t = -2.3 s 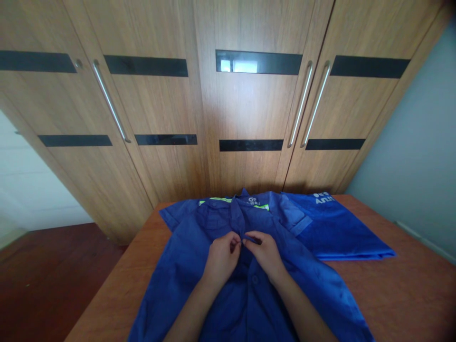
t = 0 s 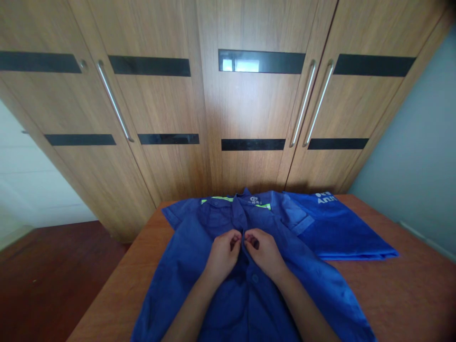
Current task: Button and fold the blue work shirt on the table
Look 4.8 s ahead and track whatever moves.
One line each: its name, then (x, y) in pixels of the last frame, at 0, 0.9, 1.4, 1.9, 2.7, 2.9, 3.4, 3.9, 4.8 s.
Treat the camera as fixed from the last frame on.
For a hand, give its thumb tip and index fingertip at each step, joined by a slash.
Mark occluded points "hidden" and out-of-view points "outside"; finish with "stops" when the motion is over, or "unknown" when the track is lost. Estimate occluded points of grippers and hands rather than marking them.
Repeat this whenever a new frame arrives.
left hand: (240, 241)/(244, 243) (241, 238)/(242, 241) (243, 248)/(247, 251) (237, 242)/(242, 238) (240, 219)/(243, 217) (234, 210)/(234, 211) (239, 211)/(237, 210) (241, 222)/(244, 218) (244, 225)/(246, 226)
right hand: (249, 242)/(243, 241) (246, 236)/(246, 239) (247, 224)/(248, 227) (257, 216)/(257, 223) (259, 215)/(257, 215) (257, 214)/(256, 213) (251, 218)/(251, 213) (249, 223)/(244, 216) (245, 227)/(244, 227)

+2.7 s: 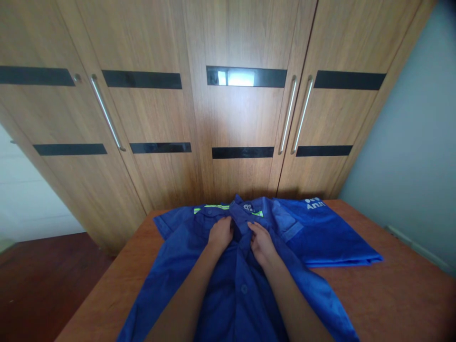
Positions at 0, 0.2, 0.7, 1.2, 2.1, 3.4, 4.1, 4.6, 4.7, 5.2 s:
left hand: (231, 228)/(233, 226) (225, 219)/(224, 219) (227, 220)/(225, 219) (230, 231)/(233, 227) (233, 234)/(235, 236) (230, 230)/(229, 234) (232, 235)/(234, 230) (222, 236)/(225, 236) (221, 238)/(225, 235) (217, 238)/(222, 238)
right hand: (247, 224)/(246, 223) (245, 223)/(245, 222) (239, 227)/(240, 222) (237, 232)/(233, 225) (234, 236)/(233, 237) (234, 235)/(232, 235) (240, 231)/(241, 234) (239, 226)/(237, 226) (241, 226)/(239, 224) (247, 226)/(245, 221)

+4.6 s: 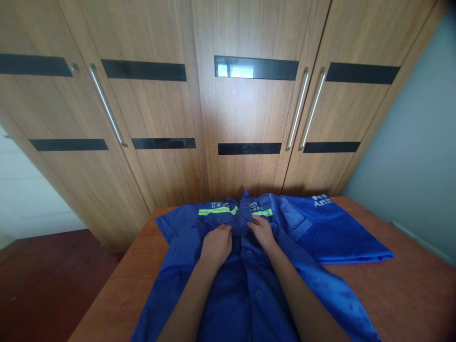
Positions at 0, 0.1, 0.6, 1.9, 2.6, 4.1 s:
left hand: (232, 233)/(234, 233) (230, 235)/(234, 232) (227, 235)/(231, 235) (243, 218)/(242, 220) (244, 204)/(245, 202) (242, 210)/(247, 211)
right hand: (248, 223)/(245, 222) (250, 222)/(247, 220) (256, 222)/(254, 217) (256, 212)/(254, 213) (251, 213)/(248, 210) (252, 215)/(247, 210)

